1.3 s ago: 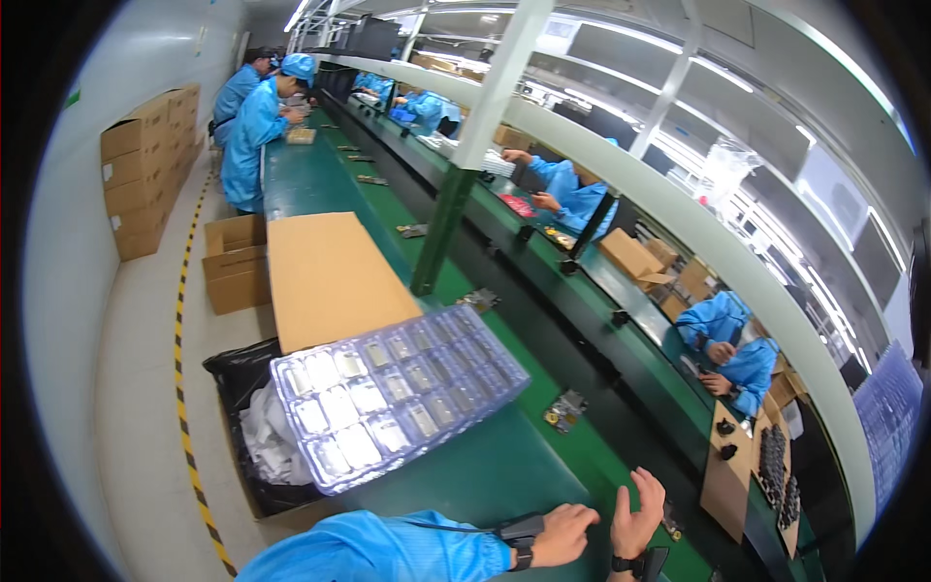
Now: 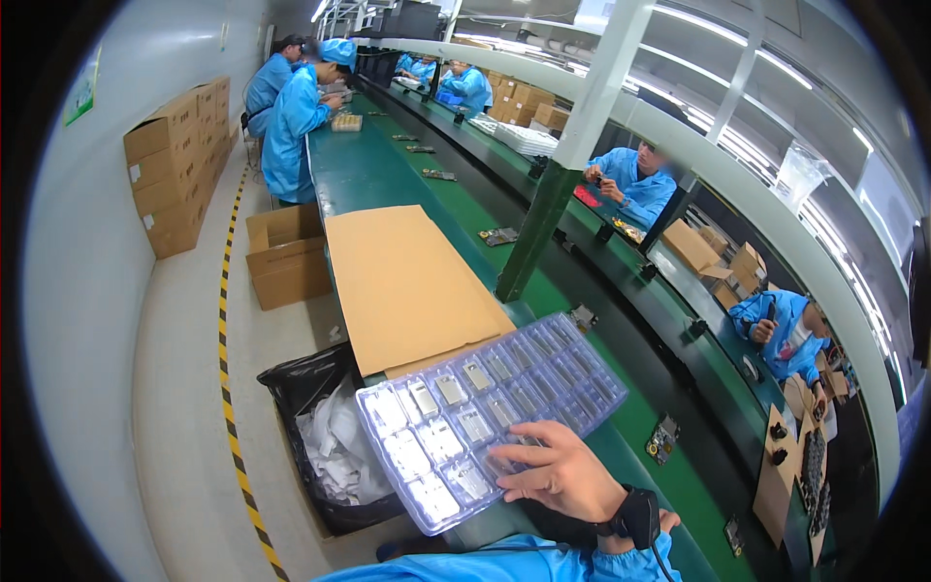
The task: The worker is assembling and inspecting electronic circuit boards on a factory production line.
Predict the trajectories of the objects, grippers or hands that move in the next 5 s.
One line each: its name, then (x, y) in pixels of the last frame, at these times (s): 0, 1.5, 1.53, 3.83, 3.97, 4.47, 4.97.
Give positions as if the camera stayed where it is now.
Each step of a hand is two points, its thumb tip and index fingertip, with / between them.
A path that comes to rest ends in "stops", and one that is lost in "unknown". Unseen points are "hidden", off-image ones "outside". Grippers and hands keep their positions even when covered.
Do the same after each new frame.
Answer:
clear plastic tray: (487, 415) (492, 409) (495, 411) (695, 568) (687, 568) (669, 581) (664, 523)
small metal shield cover: hidden hidden hidden (716, 573) outside outside outside
left hand: (662, 542)/(671, 529) (651, 535)/(665, 519) (650, 535)/(665, 518) outside outside outside outside/(662, 554)
right hand: (514, 499)/(506, 481) (523, 480)/(519, 469) (525, 483)/(519, 470) outside outside outside outside

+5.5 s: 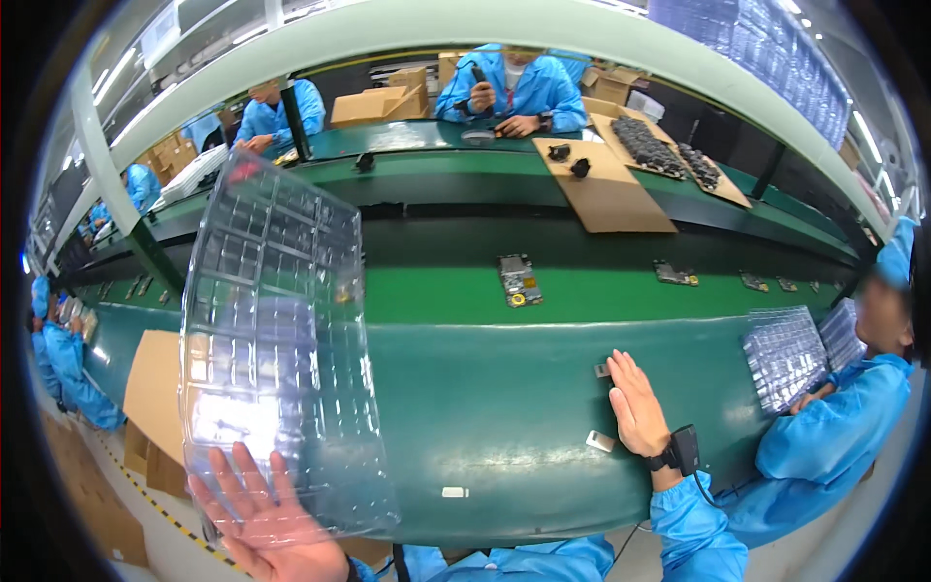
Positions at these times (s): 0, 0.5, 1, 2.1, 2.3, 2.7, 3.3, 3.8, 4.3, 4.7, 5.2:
clear plastic tray: (279, 349) (416, 357) (571, 263) outside (743, 5) (744, 18) (750, 25) (746, 16) stops
left hand: (217, 540)/(188, 471) (275, 509)/(281, 464) (366, 493)/(356, 456) (436, 513)/(431, 490) (437, 514)/(433, 490) (437, 514)/(435, 489) (438, 504)/(437, 481) (442, 503)/(441, 488) (523, 412)/(515, 385) (561, 418)/(562, 385) (524, 397)/(530, 376)
right hand: (615, 391)/(613, 361) (536, 492)/(541, 446) (668, 392)/(705, 300) unknown

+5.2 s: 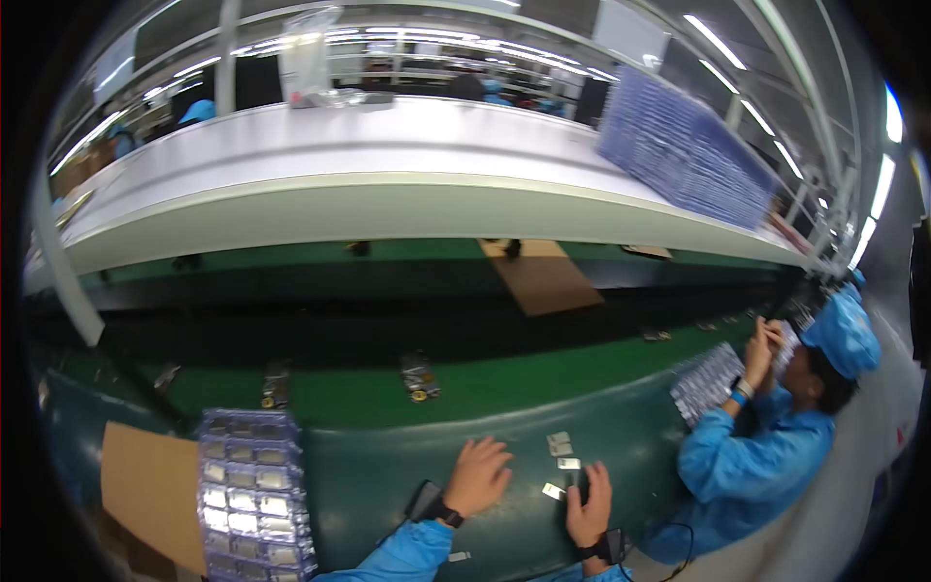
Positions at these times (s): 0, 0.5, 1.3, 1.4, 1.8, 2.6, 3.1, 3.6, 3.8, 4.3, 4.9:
circuit board with yellow ring: (276, 386) (276, 386) (276, 386) (276, 386) (276, 386) (276, 386) (276, 386) (276, 386) (276, 386) (276, 386) (381, 381)
small metal shield cover: (554, 492) (554, 492) (554, 492) (554, 492) (554, 492) (554, 492) (554, 492) (554, 492) (557, 498) (549, 496) (534, 494)
left hand: (507, 473)/(510, 456) (441, 425)/(445, 421) (408, 407)/(413, 405) (418, 410)/(422, 409) (425, 419)/(431, 418) (422, 439)/(428, 434) (428, 441)/(432, 436) (426, 443)/(431, 437) (429, 445)/(434, 438) (429, 440)/(434, 437) (398, 405)/(384, 393)
right hand: (570, 494)/(586, 473) (572, 529)/(574, 518) outside outside outside outside outside (577, 539)/(592, 523) (559, 526)/(573, 509) (554, 504)/(564, 499) (535, 499)/(540, 495)

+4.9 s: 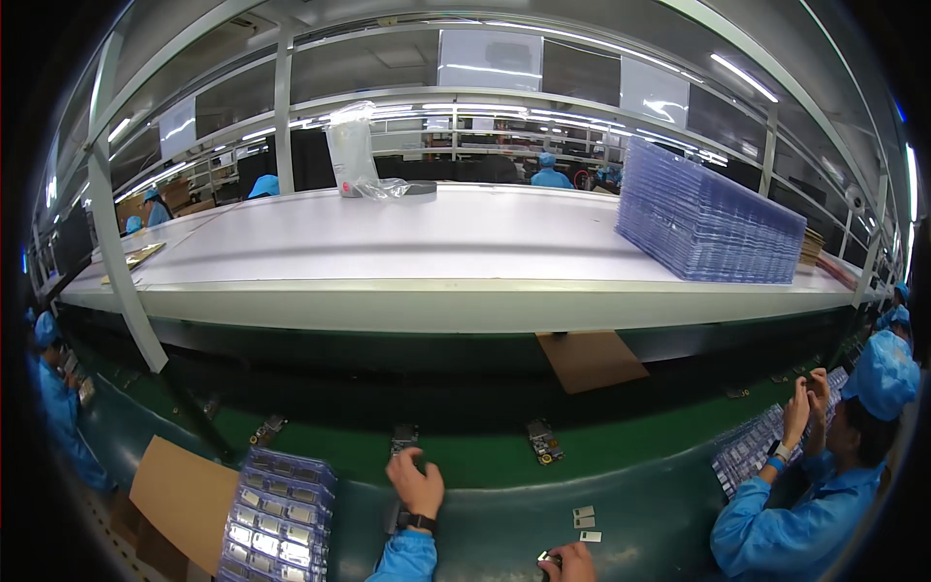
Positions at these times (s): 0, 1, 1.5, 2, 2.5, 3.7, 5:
circuit board with yellow ring: (404, 441) (437, 442) (450, 432) (439, 434) (439, 434) (443, 427) (460, 417)
small metal shield cover: (545, 556) (466, 452) (462, 458) (459, 464) (460, 469) (458, 470) (465, 458)
left hand: (427, 466)/(416, 454) (440, 464)/(440, 442) (454, 469)/(456, 468) (434, 459)/(437, 439) (438, 458)/(442, 445) (442, 466)/(438, 452) (454, 467)/(451, 453)
right hand: (547, 561)/(553, 557) (477, 458)/(477, 450) (469, 471)/(472, 459) (468, 480)/(470, 464) (463, 486)/(463, 472) (463, 485)/(468, 469) (469, 472)/(480, 459)

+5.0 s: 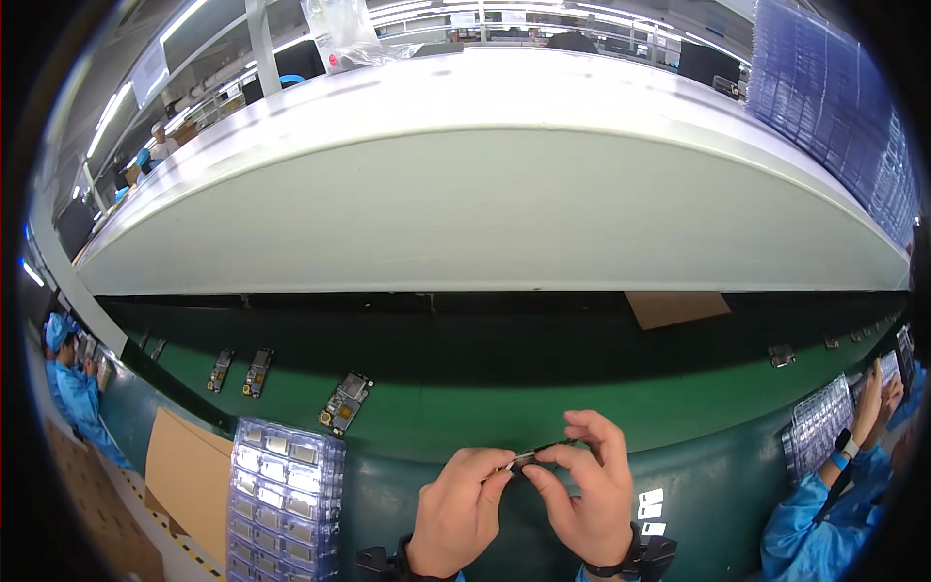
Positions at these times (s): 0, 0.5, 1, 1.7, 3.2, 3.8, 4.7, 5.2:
circuit board with yellow ring: (532, 457) (525, 459) (537, 441) (461, 477) (524, 523) (516, 497) (504, 492) (506, 498)
small metal shield cover: (524, 458) (519, 459) (544, 458) (574, 456) (518, 465) (561, 444) (522, 486) (519, 485)
left hand: (505, 472)/(502, 452) (506, 467)/(500, 446) (514, 469)/(515, 452) (406, 449)/(415, 430) (506, 500)/(511, 473) (495, 485)/(497, 457) (472, 493)/(462, 444) (482, 502)/(470, 458)
right hand: (526, 473)/(544, 457) (524, 477)/(537, 465) (595, 440)/(558, 411) (613, 426)/(575, 399) (546, 479)/(546, 463) (564, 471)/(577, 452) (540, 506)/(546, 491) (528, 508)/(536, 491)

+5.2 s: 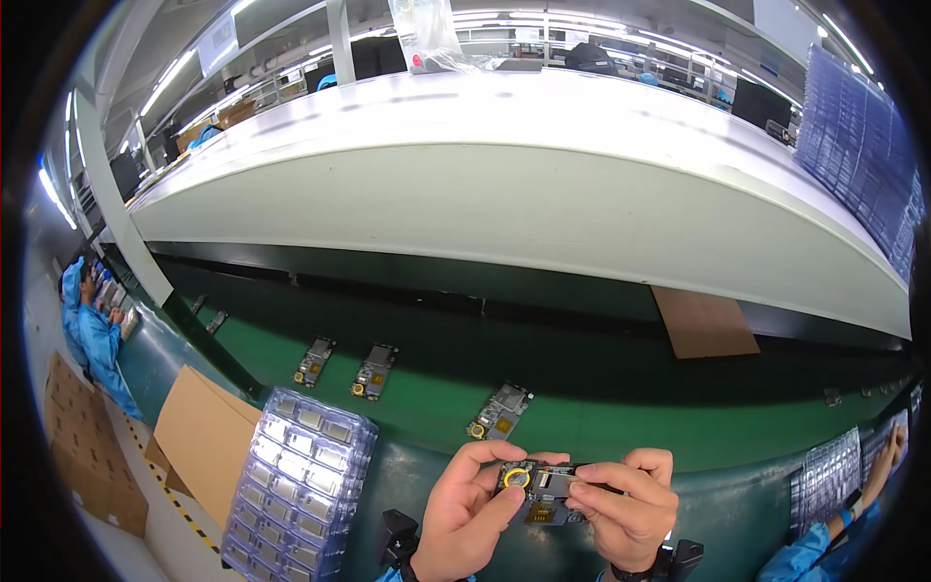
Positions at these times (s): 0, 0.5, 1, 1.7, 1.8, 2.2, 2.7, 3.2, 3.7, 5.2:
small metal shield cover: (556, 483) (554, 486) (551, 489) (545, 490) (545, 492) (541, 496) (545, 493) (552, 495) (547, 492) (546, 505)
left hand: (524, 492)/(520, 448) (524, 490)/(519, 450) (528, 489)/(519, 454) (525, 485)/(510, 458) (524, 486)/(509, 459) (522, 488)/(501, 463) (523, 492)/(505, 467) (540, 499)/(534, 480) (534, 489)/(528, 461) (543, 516)/(537, 449)
right hand: (559, 507)/(571, 489) (559, 509)/(569, 492) (559, 510)/(567, 494) (557, 510)/(565, 494) (549, 512)/(557, 497) (544, 516)/(552, 504) (576, 503)/(590, 481) (567, 507)/(576, 491) (565, 501)/(576, 473) (567, 511)/(589, 477)

